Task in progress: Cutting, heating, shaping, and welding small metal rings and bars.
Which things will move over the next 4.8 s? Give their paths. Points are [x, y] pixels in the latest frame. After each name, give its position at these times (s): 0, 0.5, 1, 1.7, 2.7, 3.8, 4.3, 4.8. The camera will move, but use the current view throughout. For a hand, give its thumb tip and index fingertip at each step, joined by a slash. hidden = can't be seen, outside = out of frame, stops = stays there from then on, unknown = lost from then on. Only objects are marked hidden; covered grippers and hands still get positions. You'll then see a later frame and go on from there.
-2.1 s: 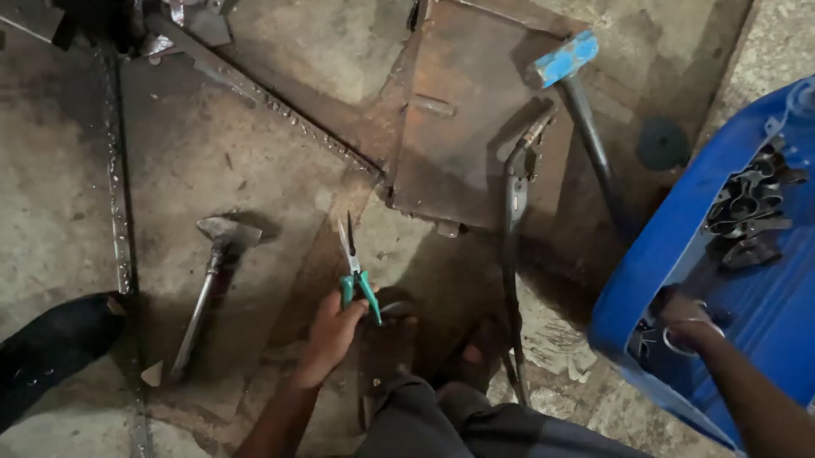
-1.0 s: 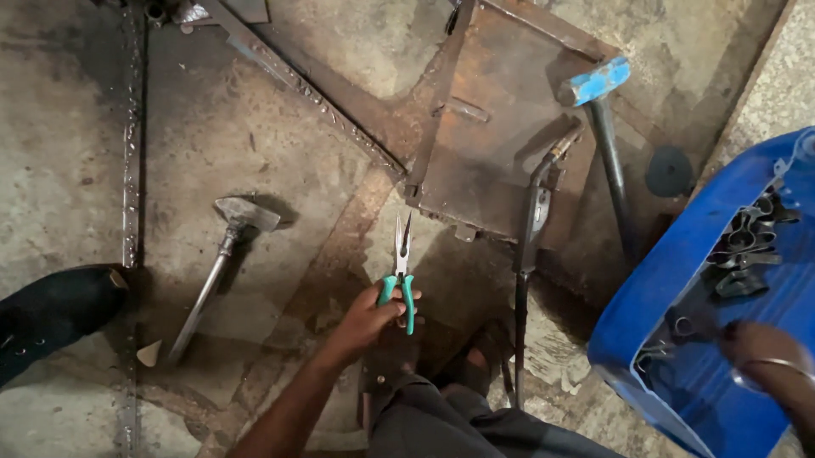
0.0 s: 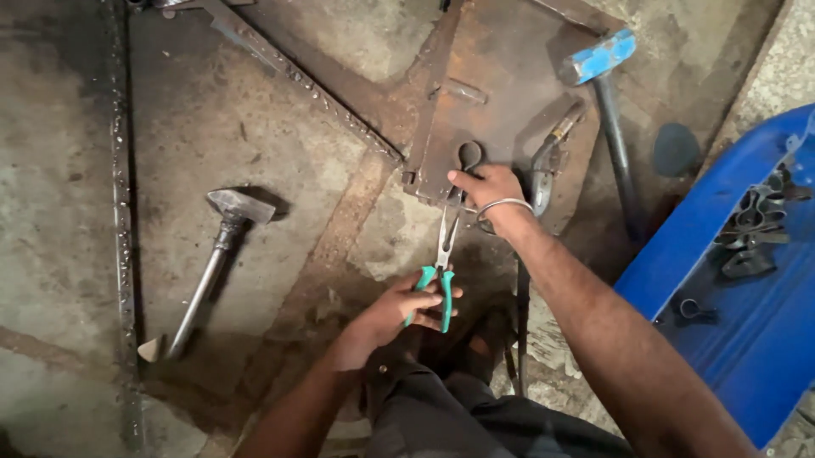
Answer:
green-handled long-nose pliers: [443, 260] [443, 255] [442, 255] [441, 254] [439, 245] [449, 244] [454, 254] [448, 259]
welding torch: [541, 178] [541, 178] [541, 178] [541, 178] [541, 178] [541, 178] [545, 193] [527, 234]
left hand: [435, 301]/[448, 273] [434, 294]/[443, 269] [430, 295]/[445, 272] [430, 291]/[443, 272] [424, 280]/[443, 259] [455, 272]/[462, 280] [458, 271]/[460, 291] [451, 279]/[456, 298]
right hand: [450, 176]/[463, 192] [453, 176]/[463, 192] [452, 175]/[462, 190] [452, 174]/[463, 187] [453, 177]/[464, 192] [456, 174]/[465, 189] [533, 192]/[599, 195] [604, 194]/[640, 158]

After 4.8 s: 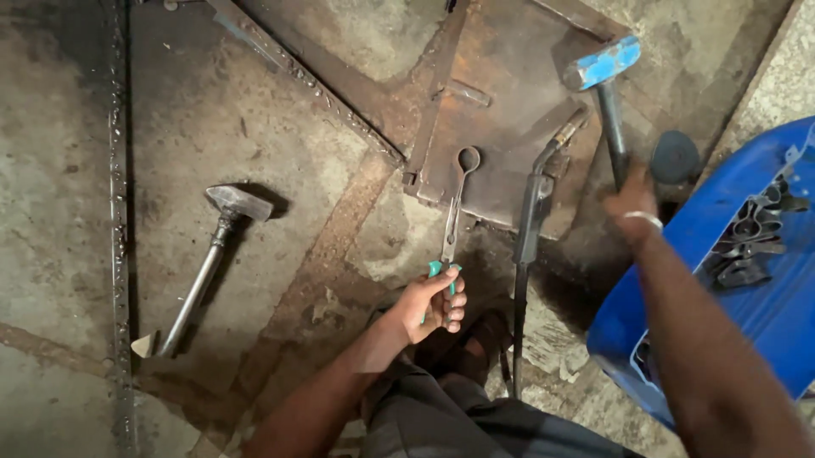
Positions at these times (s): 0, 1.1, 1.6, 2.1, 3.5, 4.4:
blue-headed sledge hammer: [609, 103] [535, 181] [555, 179] [547, 81] [565, 72] [565, 72]
welding torch: [532, 206] [532, 206] [532, 206] [532, 206] [564, 251] [530, 247]
right hand: [602, 191]/[638, 156] [544, 243]/[541, 264] [541, 239]/[530, 259] [550, 144]/[575, 159] [563, 290]/[558, 284] [552, 264]/[557, 298]

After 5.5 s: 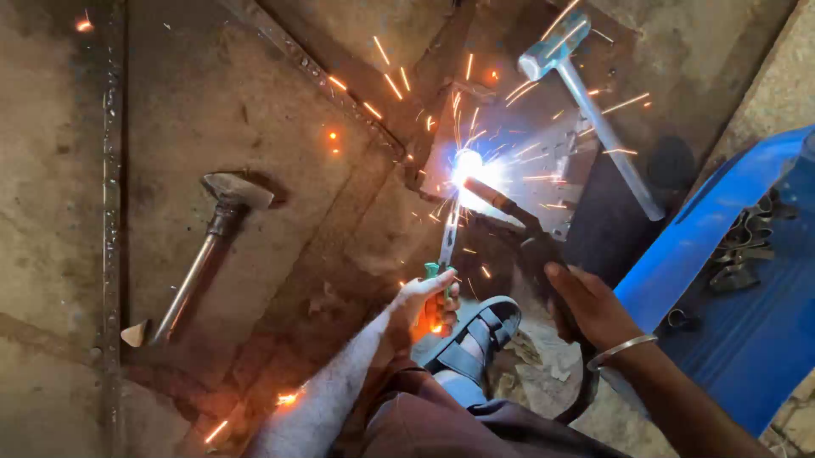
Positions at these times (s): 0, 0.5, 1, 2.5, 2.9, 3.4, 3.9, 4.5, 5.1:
green-handled long-nose pliers: [446, 253] [447, 254] [447, 253] [381, 200] [384, 195] [388, 202] [389, 193] [419, 130] [417, 130]
blue-headed sledge hammer: [573, 79] [573, 79] [573, 79] [573, 79] [573, 79] [573, 79] [569, 63] [646, 65] [515, 50]
welding torch: [540, 249] [548, 245] [547, 246] [587, 238] [554, 243] [546, 187] [532, 194] stops
looped metal clamp: [467, 167] [470, 165] [469, 165] [455, 153] [471, 164] [471, 159] [467, 140] [475, 63] [468, 64]
left hand: [451, 273]/[452, 291] [449, 272]/[452, 292] [449, 272]/[452, 291] [360, 226]/[344, 215] [356, 208]/[349, 192] [368, 224]/[356, 198] [372, 214]/[361, 202] [404, 156]/[389, 159] [401, 158]/[390, 157]
right hand: [554, 267]/[556, 303] [557, 263]/[554, 292] [557, 265]/[556, 305] [595, 266]/[569, 276] [557, 274]/[558, 300] [520, 218]/[562, 194] [602, 154]/[617, 138] [588, 207]/[576, 223] [529, 159]/[537, 176]

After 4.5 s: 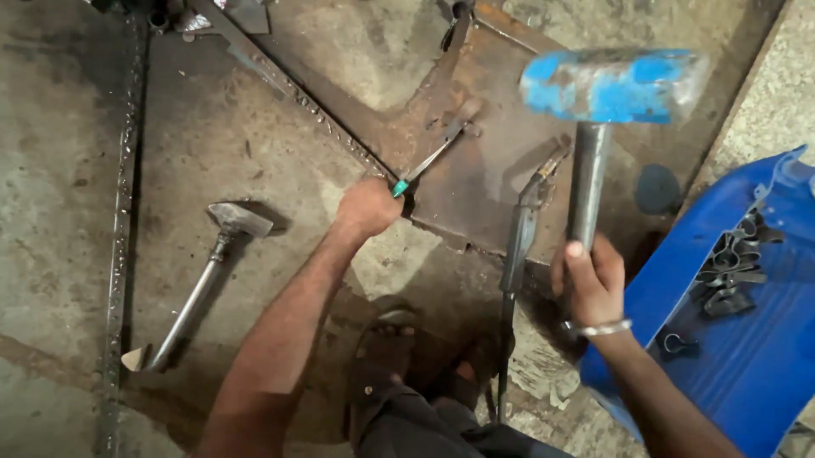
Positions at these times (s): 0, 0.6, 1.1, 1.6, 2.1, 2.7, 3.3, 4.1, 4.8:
green-handled long-nose pliers: [416, 173] [414, 174] [404, 227] [402, 237] stops
blue-headed sledge hammer: [595, 127] [493, 112] [564, 118] [580, 126] stops
welding torch: [523, 230] [523, 230] [523, 230] [523, 230] [559, 258] [547, 280] stops
looped metal clamp: [466, 114] [460, 115] [482, 187] [477, 201] [483, 210] stops
left hand: [402, 197]/[389, 200] [399, 199]/[390, 198] [377, 243]/[372, 231] [376, 251]/[369, 239] [372, 248]/[370, 238] [369, 245]/[368, 236] [372, 245]/[369, 234] [379, 250]/[369, 233] [374, 245]/[370, 234]
right hand: [570, 244]/[561, 260] [514, 200]/[523, 216] [585, 196]/[608, 203] [527, 223]/[584, 225] [552, 277]/[546, 282] [558, 300]/[564, 323] [549, 295]/[549, 326] [552, 298]/[545, 321] [554, 296]/[549, 327]

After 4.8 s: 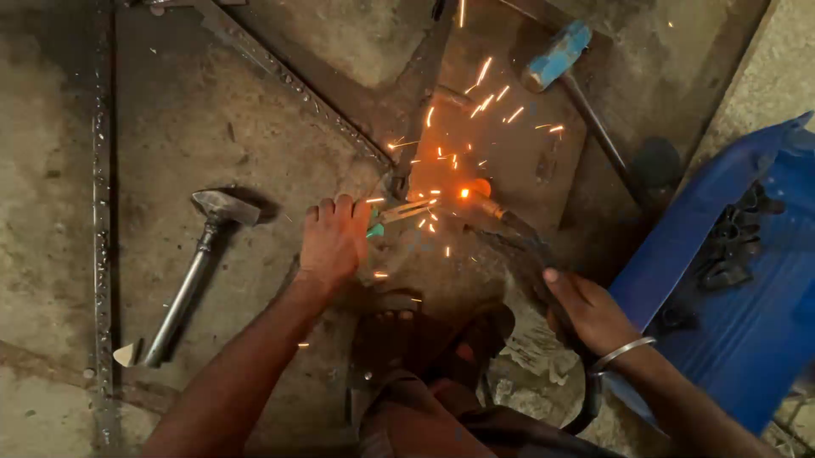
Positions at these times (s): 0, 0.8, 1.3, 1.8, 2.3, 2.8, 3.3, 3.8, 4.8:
green-handled long-nose pliers: [391, 215] [391, 215] [389, 216] [389, 215] [390, 213] [392, 218] [363, 127] [338, 140] [417, 230]
welding torch: [539, 252] [537, 256] [535, 257] [537, 252] [538, 253] [564, 238] [554, 219] [542, 192] [542, 192]
looped metal clamp: [478, 190] [476, 191] [476, 191] [476, 191] [476, 191] [476, 191] [422, 39] hidden hidden
left hand: [363, 225]/[358, 214] [371, 227]/[358, 216] [368, 226]/[359, 213] [360, 222]/[356, 216] [363, 225]/[357, 214] [360, 228]/[359, 219] [349, 165]/[338, 150] [353, 170]/[356, 165] [419, 262]/[425, 252]
right hand: [551, 271]/[546, 302] [553, 274]/[551, 311] [551, 274]/[544, 302] [554, 273]/[546, 298] [554, 273]/[552, 309] [564, 260]/[552, 281] [514, 245]/[551, 220] [658, 284]/[667, 293] [621, 350]/[616, 341]

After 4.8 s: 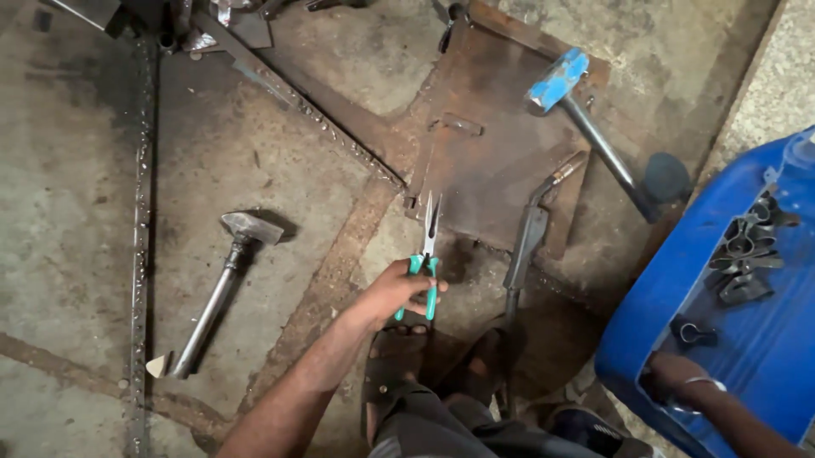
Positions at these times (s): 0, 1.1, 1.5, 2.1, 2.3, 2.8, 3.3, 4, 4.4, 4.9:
left hand: [430, 280]/[436, 271] [429, 293]/[444, 274] [434, 279]/[451, 263] [428, 277]/[441, 260] [427, 273]/[433, 268] [426, 270]/[435, 268] [425, 273]/[432, 268] [428, 269]/[436, 268] [422, 263]/[437, 266] [421, 267]/[434, 268]
right hand: [649, 372]/[643, 363] [460, 180]/[480, 173] [449, 184]/[471, 156] stops

